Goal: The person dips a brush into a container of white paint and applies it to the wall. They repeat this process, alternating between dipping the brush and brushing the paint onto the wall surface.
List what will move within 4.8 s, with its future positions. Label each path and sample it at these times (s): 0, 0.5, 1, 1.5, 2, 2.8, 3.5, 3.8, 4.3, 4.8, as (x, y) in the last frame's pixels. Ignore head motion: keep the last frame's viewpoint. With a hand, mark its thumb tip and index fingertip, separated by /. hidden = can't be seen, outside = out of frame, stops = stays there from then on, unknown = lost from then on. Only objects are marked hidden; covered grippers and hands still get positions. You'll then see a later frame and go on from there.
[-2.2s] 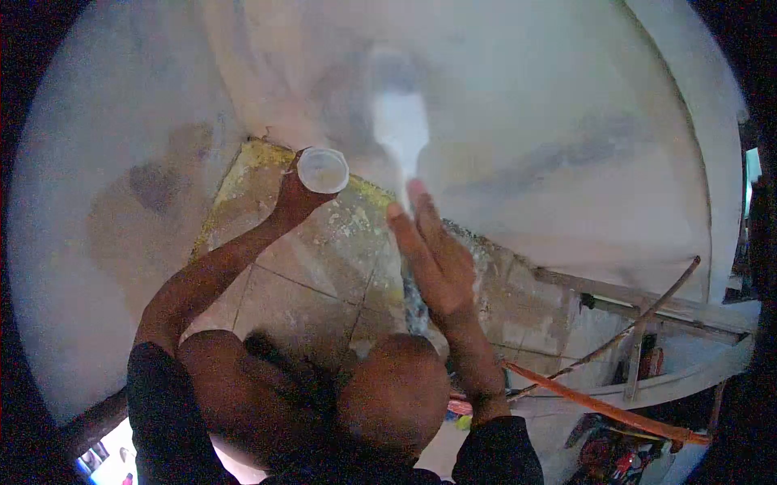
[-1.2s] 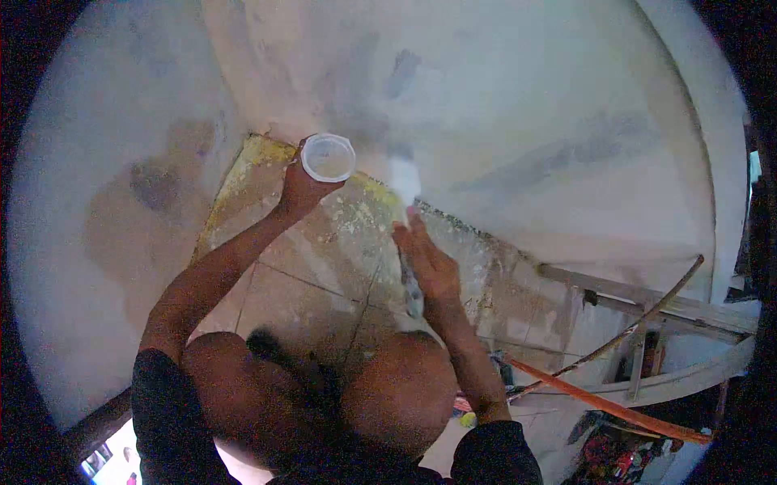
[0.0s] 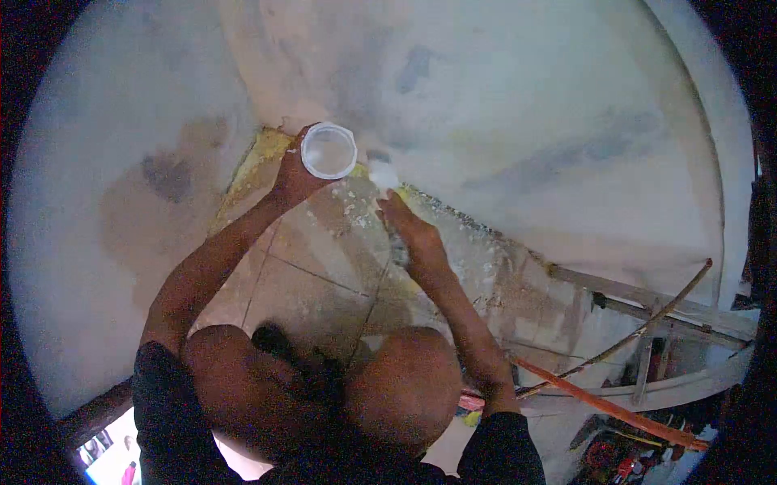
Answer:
white plastic paint container: (328, 150) (335, 181) (335, 199) (326, 176) (311, 161) (298, 161) stops
white paintbrush: (388, 196) (380, 229) (344, 228) (378, 219) (370, 147) (349, 190) (367, 190) (384, 131) (367, 156) (348, 105)
left hand: (343, 172)/(324, 125) (340, 205)/(340, 157) (334, 217)/(343, 176) (334, 200)/(325, 152) (325, 180)/(304, 142) (314, 179)/(294, 143) (317, 179)/(298, 141) (319, 181)/(299, 144) (312, 184)/(295, 147) (319, 180)/(297, 140)
right hand: (395, 232)/(382, 201) (388, 254)/(380, 232) (368, 254)/(339, 236) (393, 250)/(388, 221) (379, 193)/(357, 164) (361, 217)/(345, 190) (379, 222)/(363, 194) (387, 188)/(371, 152) (381, 195)/(361, 164) (363, 157)/(341, 123)

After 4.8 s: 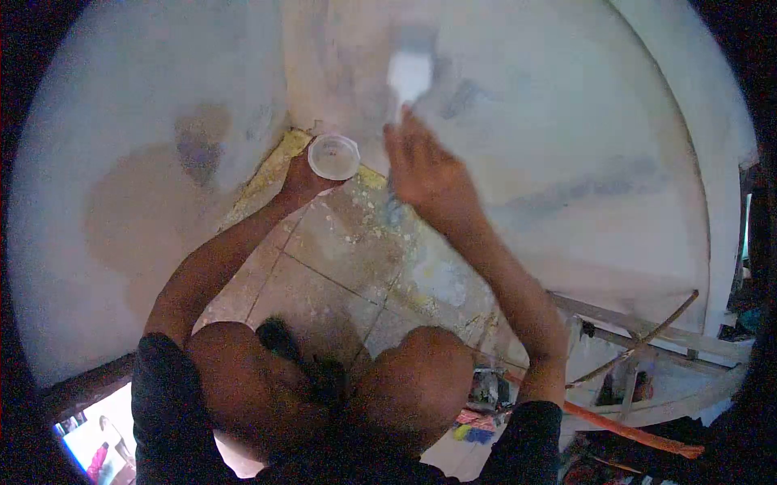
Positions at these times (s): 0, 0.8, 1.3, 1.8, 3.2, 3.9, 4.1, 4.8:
white plastic paint container: (333, 158) (316, 151) (301, 149) (305, 145) (322, 188) (326, 184) (310, 204) (272, 221)
white paintbrush: (403, 109) (431, 55) (346, 172) (361, 103) (339, 210) (395, 220) (391, 196) (353, 127)
left hand: (346, 177)/(331, 137) (328, 169)/(313, 134) (323, 164)/(302, 135) (321, 159)/(305, 131) (324, 203)/(327, 169) (334, 204)/(325, 162) (323, 220)/(306, 183) (289, 237)/(273, 204)
right hand: (408, 155)/(396, 123) (436, 111)/(415, 68) (359, 192)/(339, 175) (364, 140)/(348, 119) (363, 226)/(338, 214) (429, 235)/(418, 233) (425, 216)/(418, 212) (357, 163)/(342, 136)

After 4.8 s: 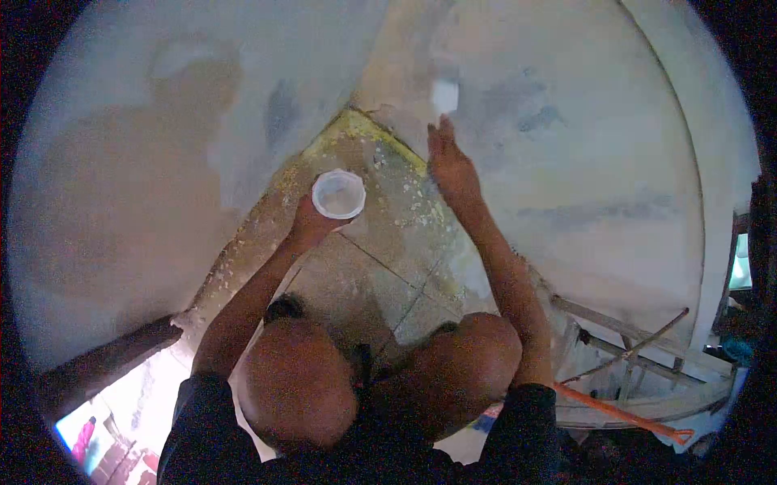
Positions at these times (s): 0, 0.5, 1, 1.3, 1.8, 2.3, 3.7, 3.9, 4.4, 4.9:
white plastic paint container: (339, 195) (325, 202) (323, 199) (325, 195) (340, 191) (337, 195) (346, 171) (349, 154) (337, 144) (306, 170)
white paintbrush: (443, 119) (450, 96) (452, 73) (401, 126) (445, 77) (390, 205) (428, 149) (419, 161) outside (384, 86)
left hand: (356, 214)/(341, 178) (326, 203)/(325, 195) (341, 214)/(325, 183) (344, 212)/(329, 183) (355, 207)/(338, 175) (348, 206)/(340, 179) (363, 186)/(343, 150) (363, 169)/(348, 133) (355, 165)/(333, 123) (326, 188)/(306, 151)
right hand: (438, 153)/(432, 126) (443, 139)/(433, 103) (442, 111)/(434, 79) (408, 143)/(399, 119) (451, 113)/(438, 77) (425, 234)/(396, 214) (474, 141)/(464, 141) (469, 145)/(460, 147) (540, 1)/outside (391, 103)/(380, 84)

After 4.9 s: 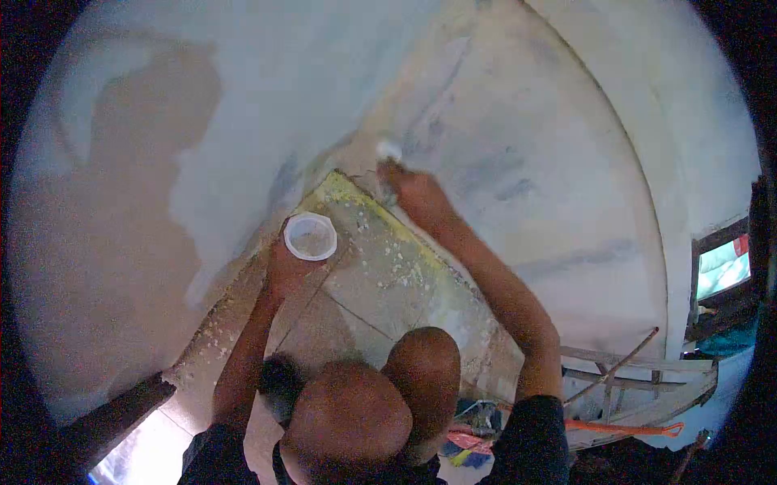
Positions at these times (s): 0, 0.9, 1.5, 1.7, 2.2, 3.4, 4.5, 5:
white plastic paint container: (310, 238) (310, 242) (312, 245) (318, 243) (317, 246) (312, 252) (306, 260) (316, 262)
white paintbrush: (390, 164) (498, 78) (499, 106) (503, 114) (517, 139) (452, 111) (355, 189) (413, 161)
left hand: (329, 256)/(308, 219) (328, 259)/(305, 225) (331, 262)/(313, 229) (335, 261)/(316, 227) (339, 260)/(319, 225) (332, 269)/(310, 233) (326, 277)/(306, 242) (332, 279)/(310, 243)
right hand: (396, 181)/(386, 162) (482, 119)/(474, 85) (484, 159)/(477, 122) (498, 154)/(493, 119) (518, 173)/(516, 137) (439, 154)/(432, 127) (350, 204)/(344, 190) (408, 189)/(400, 167)

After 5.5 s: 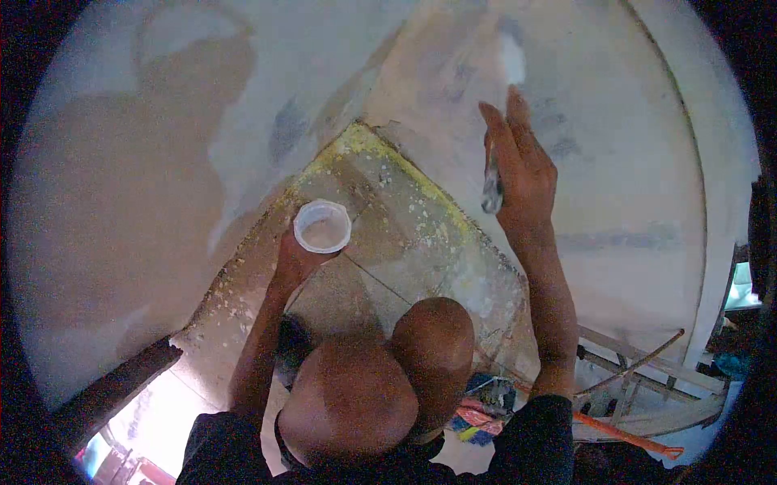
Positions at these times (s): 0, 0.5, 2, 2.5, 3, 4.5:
white plastic paint container: (322, 227) (328, 229) (330, 243) (331, 250) (336, 250) (322, 235)
white paintbrush: (509, 97) (431, 164) (504, 113) (414, 166) (469, 131) (453, 128)
left hand: (342, 246)/(320, 207) (348, 248)/(329, 212) (353, 263)/(339, 230) (354, 270)/(338, 229) (358, 271)/(340, 227) (343, 256)/(325, 216)
right hand: (486, 147)/(476, 104) (438, 195)/(424, 174) (474, 168)/(483, 144) (414, 192)/(405, 179) (457, 167)/(455, 138) (440, 172)/(435, 137)

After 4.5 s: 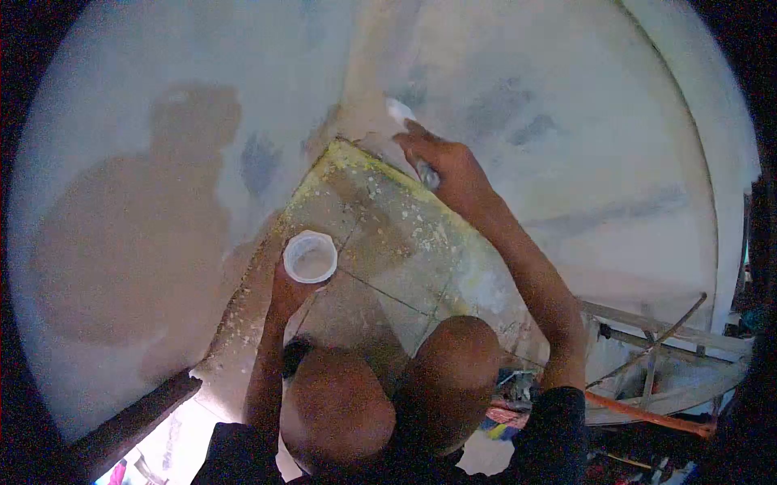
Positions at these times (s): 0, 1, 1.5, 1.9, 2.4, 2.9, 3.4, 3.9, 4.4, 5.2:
white plastic paint container: (310, 257) (307, 252) (298, 254) (306, 253) (304, 259) (334, 271) (359, 266) (339, 268) (327, 273) (322, 276)
white paintbrush: (409, 131) (366, 143) outside (357, 164) (441, 164) (445, 201) (473, 190) (543, 152) (425, 182) (419, 190)
left hand: (333, 275)/(311, 239) (329, 270)/(305, 232) (318, 271)/(294, 237) (325, 270)/(301, 235) (328, 279)/(305, 243) (355, 288)/(333, 251) (374, 286)/(358, 246) (362, 285)/(339, 249) (352, 290)/(328, 252) (347, 292)/(324, 254)
right hand: (405, 178)/(392, 143) (372, 164)/(358, 147) outside (366, 179)/(352, 161) (446, 209)/(423, 183) (450, 229)/(439, 207) (465, 223)/(460, 199) (517, 188)/(509, 162) (427, 208)/(417, 177) (419, 209)/(405, 192)

